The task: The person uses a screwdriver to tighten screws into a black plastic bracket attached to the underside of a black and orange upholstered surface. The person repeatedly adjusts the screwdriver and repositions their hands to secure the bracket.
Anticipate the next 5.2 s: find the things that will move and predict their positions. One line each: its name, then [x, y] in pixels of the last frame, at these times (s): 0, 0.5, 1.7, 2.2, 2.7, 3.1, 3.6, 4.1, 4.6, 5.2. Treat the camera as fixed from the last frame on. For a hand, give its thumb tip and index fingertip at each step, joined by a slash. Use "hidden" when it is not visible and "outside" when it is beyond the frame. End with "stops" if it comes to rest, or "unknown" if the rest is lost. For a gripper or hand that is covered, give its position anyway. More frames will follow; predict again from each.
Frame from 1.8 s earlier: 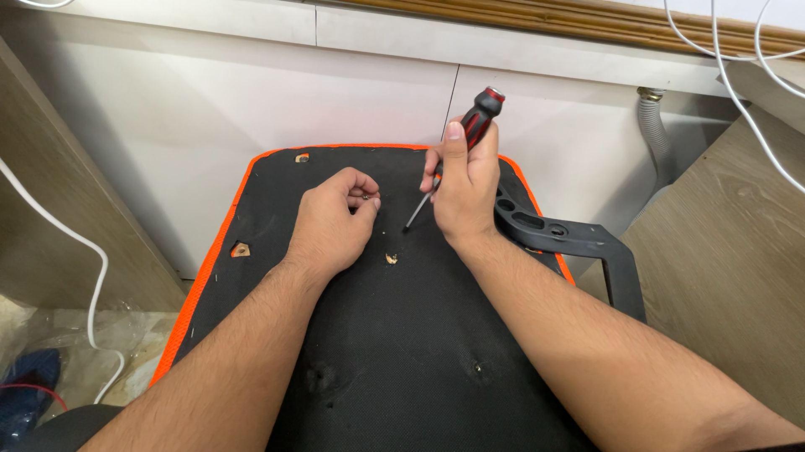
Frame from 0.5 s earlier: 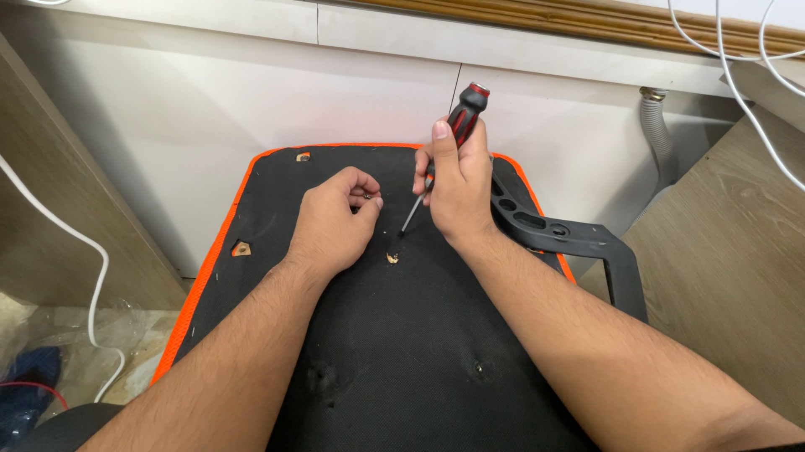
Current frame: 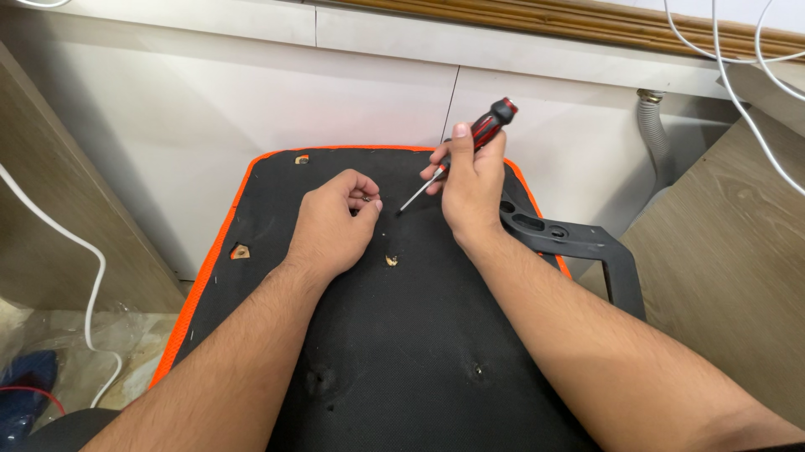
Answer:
red and black screwdriver: [474, 138] [496, 137] [500, 141] [499, 139] [490, 126] [452, 133] [447, 142] stops
small metal screw: [375, 198] [374, 198] hidden [408, 205] [408, 202] [408, 200] hidden hidden hidden hidden
left hand: [376, 202]/[374, 197] [374, 203]/[372, 198] [389, 205]/[376, 206] [410, 209]/[405, 203] [418, 206]/[409, 192] [406, 209]/[397, 170] [414, 209]/[406, 196] [413, 206]/[407, 207] [412, 207]/[403, 205] [406, 196]/[401, 195]
right hand: [464, 122]/[458, 132] [490, 120]/[482, 128] [495, 123]/[486, 128] [491, 125]/[482, 134] [482, 119]/[470, 132] [446, 137]/[440, 137] [435, 161]/[441, 133] stops

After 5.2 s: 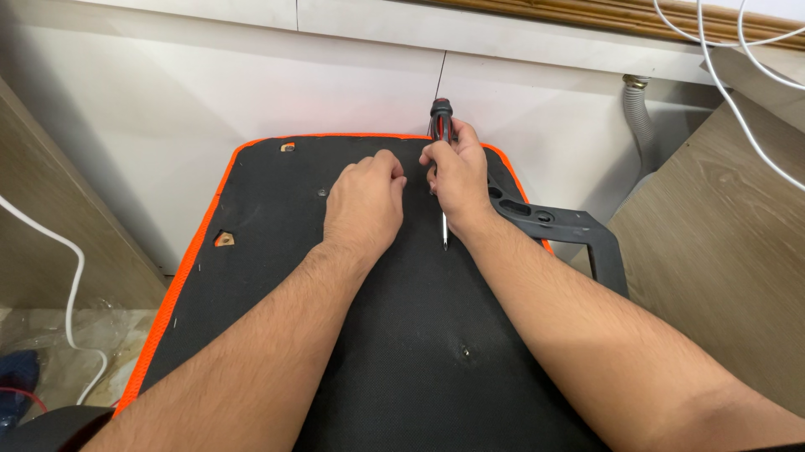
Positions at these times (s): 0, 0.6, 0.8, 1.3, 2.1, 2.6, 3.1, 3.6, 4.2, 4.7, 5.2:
red and black screwdriver: [441, 129] [445, 125] [428, 133] [422, 152] [415, 169] [439, 156] [403, 177] [398, 167] [403, 166] [400, 184] [400, 183]
left hand: [400, 181]/[394, 180] [409, 193]/[402, 174] [406, 193]/[400, 166] [403, 192]/[393, 148] [397, 185]/[405, 186] [405, 188]/[401, 185] [396, 192]/[355, 132] [395, 195]/[354, 130] [397, 195]/[351, 128] [390, 195]/[352, 140] [389, 194]/[358, 140]
right hand: [430, 149]/[436, 122] [437, 132]/[443, 121] [417, 139]/[428, 117] [422, 169]/[439, 137] [432, 208]/[426, 164] [453, 176]/[445, 150] [415, 209]/[416, 171] [414, 199]/[414, 155] [419, 198]/[415, 162] [407, 210]/[401, 168] [414, 215]/[409, 177]

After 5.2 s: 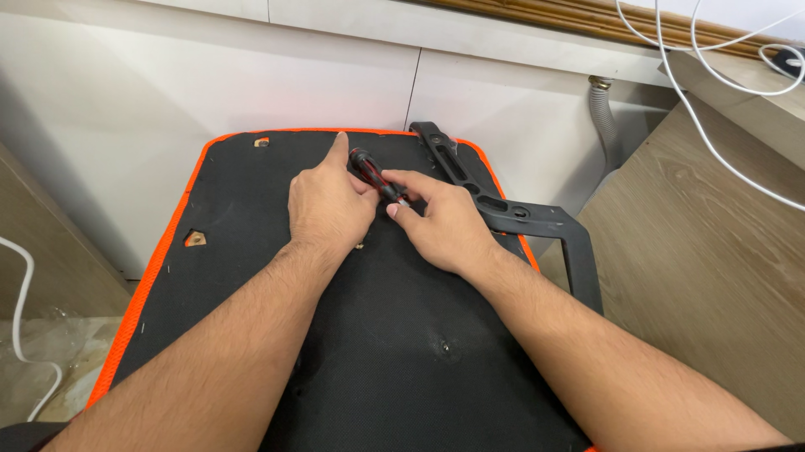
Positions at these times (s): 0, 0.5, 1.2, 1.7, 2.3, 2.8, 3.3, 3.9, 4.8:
red and black screwdriver: [379, 181] [379, 176] [383, 171] [380, 175] [380, 178] [382, 180] [381, 178] [381, 180] [406, 156]
left hand: [368, 192]/[336, 138] [373, 192]/[339, 139] [374, 192]/[337, 131] [372, 192]/[333, 130] [371, 192]/[335, 132] [370, 190]/[337, 133] [372, 194]/[339, 142] [376, 195]/[324, 134] [378, 192]/[380, 180]
right hand: [394, 212]/[388, 175] [390, 203]/[385, 163] [390, 196]/[383, 153] [395, 204]/[388, 165] [396, 207]/[390, 171] [392, 207]/[386, 168] [394, 209]/[387, 169] [394, 209]/[387, 170] [414, 182]/[419, 154]

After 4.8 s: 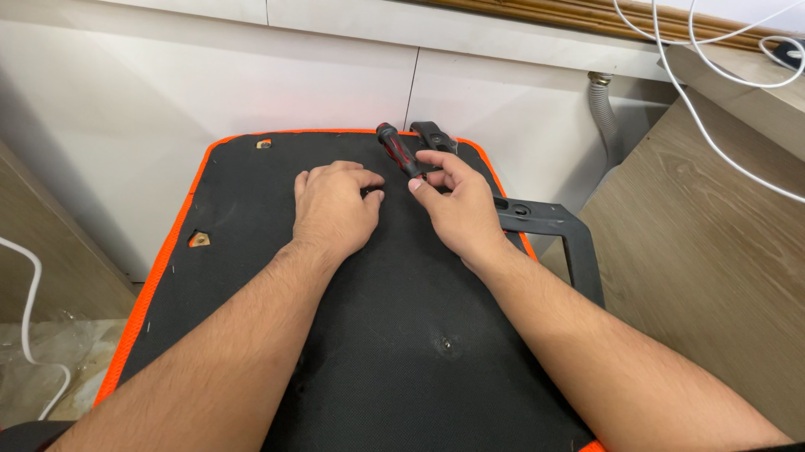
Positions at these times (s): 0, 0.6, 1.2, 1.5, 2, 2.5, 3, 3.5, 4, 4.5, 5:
red and black screwdriver: [405, 159] [428, 140] [417, 148] [416, 153] [425, 174] [417, 184] [465, 147] [430, 176] [448, 134] [438, 83] [432, 133]
left hand: [377, 196]/[379, 183] [376, 194]/[364, 191] [376, 196]/[371, 173] [377, 192]/[362, 163] [378, 195]/[349, 150] [377, 195]/[347, 149] [375, 194]/[349, 147] [373, 193]/[354, 152] [368, 191]/[351, 157] [377, 190]/[375, 179] [378, 190]/[375, 179]
right hand: [413, 185]/[418, 157] [433, 165]/[443, 145] [426, 172]/[432, 155] [431, 175]/[430, 158] [441, 208]/[442, 182] [437, 217]/[434, 193] [484, 179]/[489, 154] [430, 214]/[429, 211] [446, 165]/[441, 167] [414, 94]/[410, 85] [406, 138]/[404, 128]

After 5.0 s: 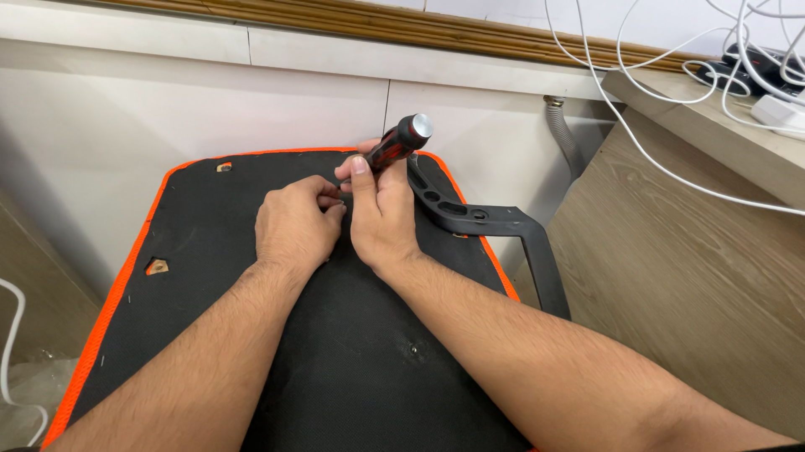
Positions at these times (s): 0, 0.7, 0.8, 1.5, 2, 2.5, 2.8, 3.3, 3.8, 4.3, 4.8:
red and black screwdriver: [384, 153] [374, 155] [376, 153] [374, 161] [340, 127] [351, 133] [358, 134] [352, 127] [350, 127] [346, 126] [360, 121]
right hand: [358, 160]/[357, 150] [347, 169]/[348, 157] [349, 168]/[349, 158] [349, 173]/[349, 161] [325, 149]/[328, 151] [330, 156]/[338, 156] [332, 162]/[330, 175] [325, 160]/[329, 184] [329, 166]/[327, 182] [326, 164]/[326, 182] [334, 161]/[332, 181]

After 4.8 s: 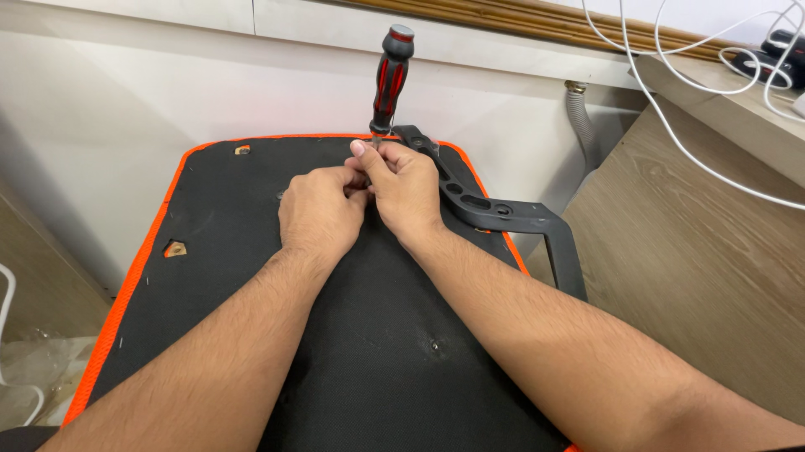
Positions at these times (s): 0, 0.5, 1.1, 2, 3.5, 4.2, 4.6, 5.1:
red and black screwdriver: [385, 103] [371, 110] [388, 110] [438, 99] [367, 190] [377, 153] [365, 185] [364, 186]
left hand: [364, 193]/[362, 191] [363, 194]/[363, 189] [359, 194]/[360, 189] [358, 196]/[361, 190] [352, 202]/[315, 144] [355, 203]/[325, 154] [352, 202]/[303, 137] [350, 201]/[307, 141]
right hand: [357, 145]/[353, 165] [353, 152]/[349, 168] [355, 147]/[349, 166] [413, 127]/[395, 151] [371, 204]/[370, 184] [391, 185]/[393, 161] [379, 208]/[377, 190] [379, 210]/[379, 189]

